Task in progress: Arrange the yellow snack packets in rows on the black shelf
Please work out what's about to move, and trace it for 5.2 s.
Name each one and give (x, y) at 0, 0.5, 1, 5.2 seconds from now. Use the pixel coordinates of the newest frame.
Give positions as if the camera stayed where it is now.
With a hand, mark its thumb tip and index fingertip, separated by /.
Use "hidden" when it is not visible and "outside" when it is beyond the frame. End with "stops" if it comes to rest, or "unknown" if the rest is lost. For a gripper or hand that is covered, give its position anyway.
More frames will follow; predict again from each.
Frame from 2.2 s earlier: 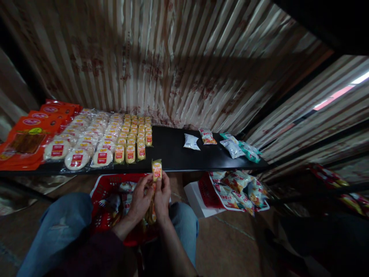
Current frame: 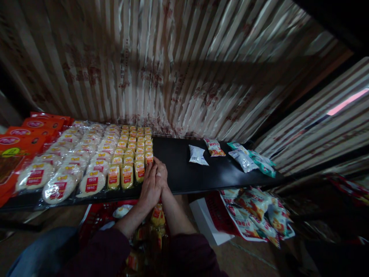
left hand: (158, 174)/(158, 165) (158, 174)/(156, 164) (157, 194)/(159, 183) (125, 235)/(126, 237)
right hand: (154, 165)/(151, 157) (153, 164)/(152, 155) (157, 181)/(155, 171) (121, 260)/(125, 248)

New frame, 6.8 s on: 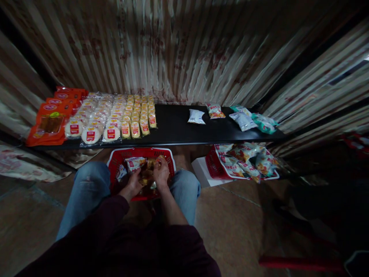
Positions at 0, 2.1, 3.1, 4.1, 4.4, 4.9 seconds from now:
yellow snack packet with red label: (148, 175) (146, 165) (151, 165) (153, 162) stops
left hand: (142, 169)/(144, 169) (143, 168)/(141, 161) (149, 173)/(148, 168) (149, 172)/(149, 167) (151, 169)/(150, 166) (154, 166)/(151, 165)

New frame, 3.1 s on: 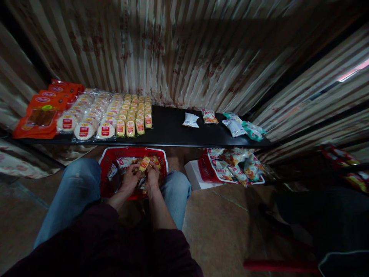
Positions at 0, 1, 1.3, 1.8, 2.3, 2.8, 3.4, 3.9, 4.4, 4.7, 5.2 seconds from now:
yellow snack packet with red label: (144, 164) (146, 161) (147, 161) (147, 159) (146, 157) (144, 159) (143, 159) (147, 157) (151, 157) (153, 152) (155, 130)
left hand: (142, 173)/(141, 167) (142, 171)/(142, 166) (144, 168)/(143, 166) (148, 165)/(144, 164) (144, 164)/(144, 163) (141, 164)/(143, 163) (141, 163)/(141, 162) (145, 168)/(145, 161) (145, 169)/(148, 162) (146, 164)/(150, 157) (150, 144)/(153, 136)

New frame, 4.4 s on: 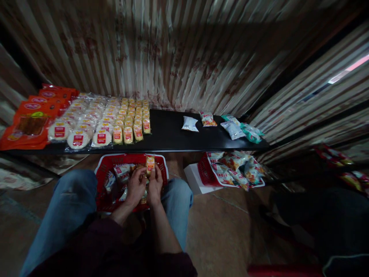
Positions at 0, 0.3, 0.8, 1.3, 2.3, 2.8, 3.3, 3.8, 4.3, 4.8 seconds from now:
yellow snack packet with red label: (150, 164) (152, 159) (154, 136) (151, 129) (148, 128) (147, 131) stops
yellow snack packet with red label: hidden hidden hidden hidden hidden hidden hidden (144, 167) (141, 174) (138, 176)
left hand: (144, 177)/(147, 170) (145, 173)/(149, 164) (148, 151)/(152, 142) (148, 142)/(150, 135) (146, 146)/(151, 138) (143, 168)/(149, 167) unknown

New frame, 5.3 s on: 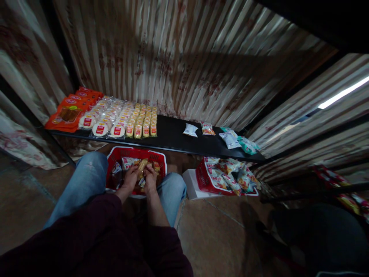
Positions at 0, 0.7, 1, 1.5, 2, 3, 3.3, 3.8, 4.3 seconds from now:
yellow snack packet with red label: (142, 166) (139, 168) (138, 169) (142, 168) (143, 165) (153, 162) (155, 160) (149, 165) (143, 177)

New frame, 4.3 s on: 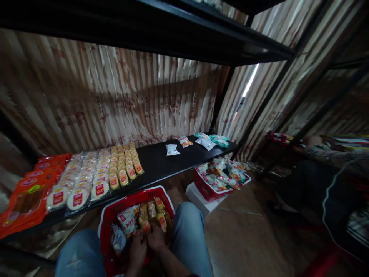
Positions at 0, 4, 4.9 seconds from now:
yellow snack packet with red label: (146, 228) (154, 214) (152, 151)
right hand: (150, 230)/(147, 225) (156, 214)/(153, 213) (154, 153)/(153, 152)

